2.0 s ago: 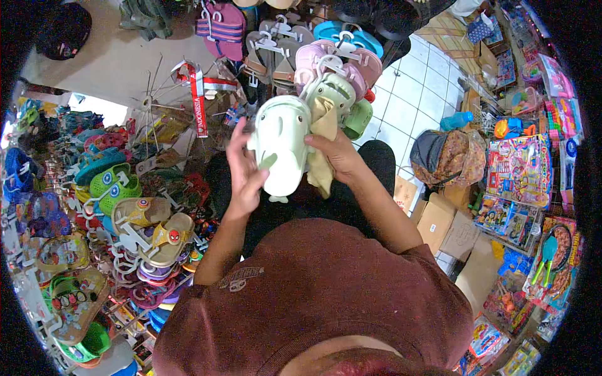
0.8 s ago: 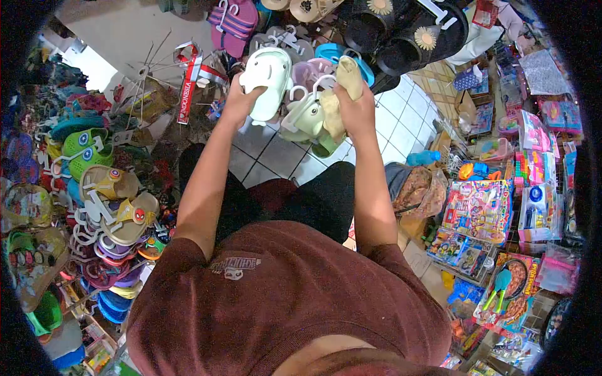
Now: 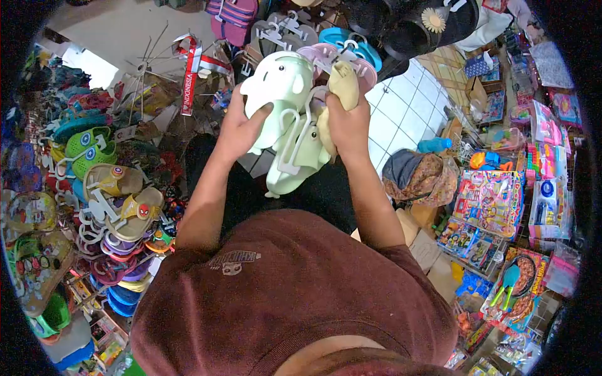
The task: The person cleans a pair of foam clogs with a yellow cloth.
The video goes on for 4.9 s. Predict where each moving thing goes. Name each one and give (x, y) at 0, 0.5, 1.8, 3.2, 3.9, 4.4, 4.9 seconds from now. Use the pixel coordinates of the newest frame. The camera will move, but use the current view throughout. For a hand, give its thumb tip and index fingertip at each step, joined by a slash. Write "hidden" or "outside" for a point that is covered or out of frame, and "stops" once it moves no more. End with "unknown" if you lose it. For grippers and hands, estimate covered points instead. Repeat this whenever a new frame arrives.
pale green shark foam clog: (277, 94) (280, 143) (270, 144) (278, 143) (272, 150) (267, 152) (260, 147)
pale green shark foam clog: (298, 158) (303, 182) (304, 179) (307, 180) (305, 183) (303, 180) (294, 177)
yellow cloth: (340, 96) (329, 119) (329, 122) (332, 129) (334, 132) (336, 132) (325, 125)
white plastic shoe hanger: (299, 136) (304, 164) (293, 167) (298, 170) (297, 173) (296, 168) (282, 154)
left hand: (270, 106)/(258, 82) (279, 148)/(267, 133) (283, 157)/(263, 136) (289, 176)/(262, 122) (282, 186)/(256, 136) (277, 198)/(251, 141) (276, 192)/(244, 134)
right hand: (331, 94)/(336, 81) (323, 129)/(328, 117) (318, 134)/(325, 121) (322, 138)/(328, 126) (323, 138)/(329, 132) (325, 134)/(332, 126) (315, 124)/(320, 111)

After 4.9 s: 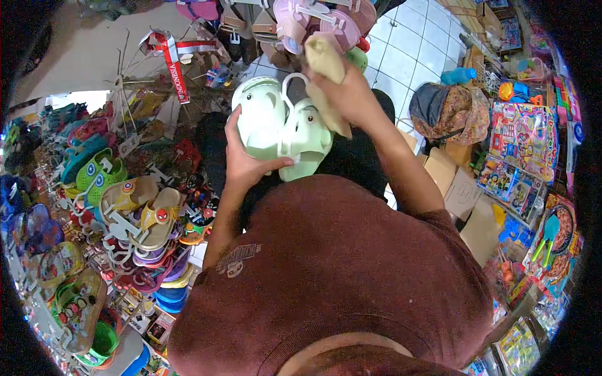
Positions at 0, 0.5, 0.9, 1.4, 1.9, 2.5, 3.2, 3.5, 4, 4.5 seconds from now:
pale green shark foam clog: (260, 118) (229, 110) (226, 103) (226, 102) (221, 99) (227, 107) (224, 91) (224, 97) (252, 103) (251, 106)
pale green shark foam clog: (307, 139) (282, 105) (285, 97) (290, 93) (283, 85) (288, 91) (283, 74) (282, 79) (302, 65) (304, 75)
yellow cloth: (325, 75) (321, 110) (327, 98) (333, 98) (329, 94) (331, 90) (331, 89) (329, 88) (342, 81) (343, 77)
white plastic shoe hanger: (287, 118) (250, 92) (251, 86) (252, 88) (241, 81) (251, 82) (247, 71) (247, 79) (276, 80) (277, 83)
left hand: (290, 161)/(239, 109) (275, 136)/(209, 109) (281, 138)/(206, 105) (271, 135)/(202, 107) (266, 125)/(193, 105) (261, 125)/(203, 108) (247, 113)/(226, 98) (255, 117)/(223, 112) (273, 123)/(259, 111) (277, 118)/(263, 111)
right hand: (313, 76)/(316, 60) (300, 125)/(307, 85) (303, 116)/(322, 81) (314, 115)/(330, 85) (304, 111)/(330, 72) (304, 109)/(330, 74) (300, 104)/(324, 70) (302, 103)/(327, 69) (310, 89)/(343, 67) (313, 84)/(340, 69)

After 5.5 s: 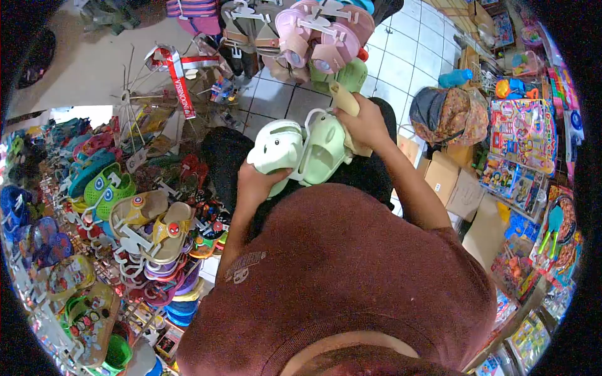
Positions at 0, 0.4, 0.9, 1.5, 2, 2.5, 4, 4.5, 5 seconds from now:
pale green shark foam clog: (277, 150) (281, 148) (288, 147) (246, 172) (247, 177) (244, 177) (300, 63) (292, 61) (292, 61)
pale green shark foam clog: (323, 148) (327, 151) (331, 153) (280, 141) (282, 148) (304, 117) (317, 137) (291, 148) (248, 147)
yellow cloth: (346, 105) (353, 110) (361, 123) (280, 104) (287, 100) (336, 77) (353, 104) (314, 105) (287, 118)
white plastic shoe hanger: (304, 148) (310, 148) (314, 151) (262, 149) (262, 150) (259, 158) (314, 49) stops
left hand: (289, 172)/(274, 153) (293, 167)/(276, 152) (294, 168)/(277, 152) (244, 133)/(241, 117) (248, 126)/(245, 129) (242, 129)/(243, 129) (296, 14)/(293, 2) (271, 136)/(293, 137) (224, 143)/(252, 126)
right hand: (337, 111)/(345, 101) (343, 115)/(353, 110) (351, 122)/(354, 117) (276, 118)/(278, 97) (278, 115)/(286, 96) (323, 82)/(332, 68) (341, 112)/(346, 98) (300, 118)/(305, 96) (278, 124)/(281, 103)

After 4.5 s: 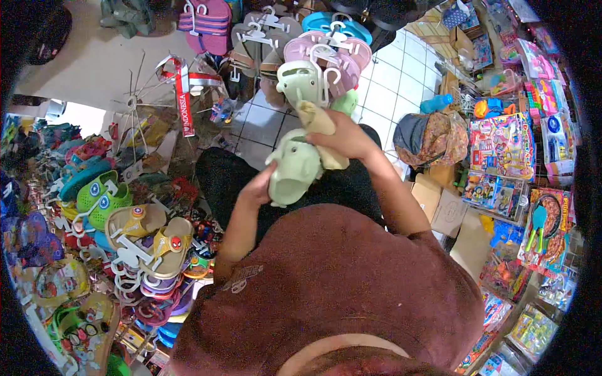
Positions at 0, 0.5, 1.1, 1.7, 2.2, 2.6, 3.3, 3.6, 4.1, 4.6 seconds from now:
pale green shark foam clog: (294, 167) (252, 165) (271, 179) (269, 180) (279, 181) (283, 192) (284, 185) (284, 185) (271, 168) (258, 165)
yellow cloth: (320, 127) (293, 139) (256, 150) (296, 129) (303, 142) (288, 161) (288, 148) (296, 148) (287, 153) (270, 167)
left hand: (275, 155)/(293, 158) (229, 161)/(257, 145) (264, 172)/(268, 163) (253, 186)/(275, 168) (274, 205)/(277, 177) (283, 206)/(284, 180) (284, 199)/(281, 171) (283, 190)/(272, 188) (285, 187)/(280, 176) (274, 191)/(270, 172)
right hand: (308, 137)/(310, 118) (285, 143)/(287, 124) (251, 164)/(242, 143) (324, 101)/(295, 101) (330, 126)/(291, 122) (273, 163)/(275, 148) (277, 147)/(277, 137) (288, 136)/(286, 137) (289, 138)/(282, 131) (260, 168)/(258, 144)

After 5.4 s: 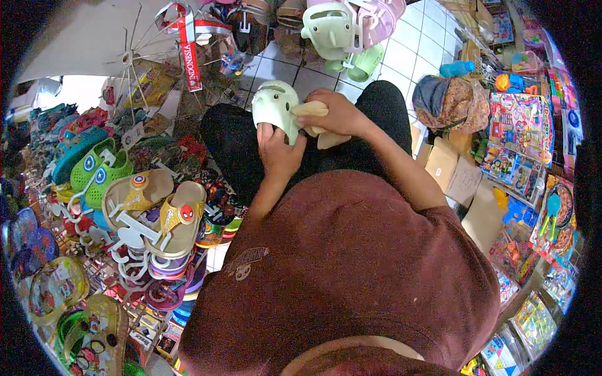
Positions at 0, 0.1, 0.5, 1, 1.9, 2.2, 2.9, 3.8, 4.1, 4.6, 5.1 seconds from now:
pale green shark foam clog: (277, 111) (277, 111) (275, 111) (279, 112) (273, 110) (278, 111) (289, 111) (286, 125) (284, 139) (292, 144) (277, 140)
yellow cloth: (318, 120) (320, 123) (333, 117) (321, 134) (301, 126) (310, 99) (311, 106) (342, 84) (276, 128) (294, 122) (342, 91)
left hand: (300, 134)/(288, 119) (301, 135)/(289, 119) (299, 135)/(287, 117) (300, 137)/(291, 118) (299, 137)/(290, 118) (304, 136)/(295, 118) (308, 144)/(302, 130) (249, 121)/(280, 103) (251, 128)/(277, 116) (263, 123)/(286, 112) (243, 126)/(284, 112)
right hand: (305, 120)/(309, 108) (303, 116)/(306, 108) (316, 106)/(314, 101) (307, 105)/(304, 111) (288, 111)/(290, 90) (316, 79)/(304, 71) (302, 97)/(305, 81) (387, 64)/(326, 50) (276, 145)/(263, 110) (294, 115)/(293, 95) (355, 73)/(329, 53)

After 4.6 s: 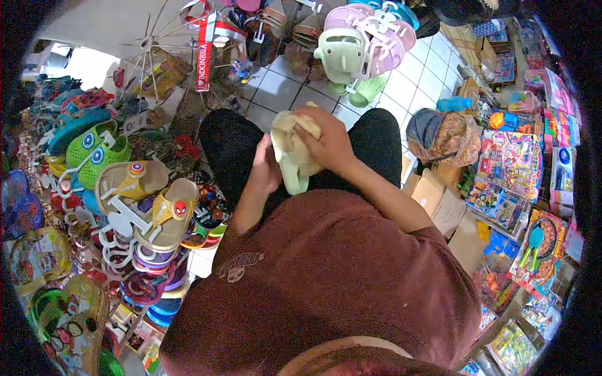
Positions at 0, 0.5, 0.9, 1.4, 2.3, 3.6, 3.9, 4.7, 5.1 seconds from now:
pale green shark foam clog: (290, 158) (275, 152) (283, 159) (274, 151) (286, 150) (289, 166) (286, 162) (297, 183) (299, 135)
yellow cloth: (296, 136) (345, 114) (270, 151) (317, 107) (332, 129) (331, 152) (337, 166) (351, 147) (308, 174)
left hand: (265, 133)/(288, 127) (246, 133)/(286, 126) (267, 147)/(285, 131) (248, 136)/(280, 123) (266, 123)/(292, 118) (303, 157)/(301, 142) (307, 171)/(307, 149) (269, 161)/(304, 153) (267, 127)/(308, 123)
right hand: (297, 130)/(299, 111) (360, 99)/(338, 77) (276, 151)/(268, 124) (328, 98)/(316, 95) (346, 117)/(316, 97) (332, 159)/(321, 111) (337, 176)/(326, 133) (354, 142)/(345, 109) (314, 186)/(301, 162)

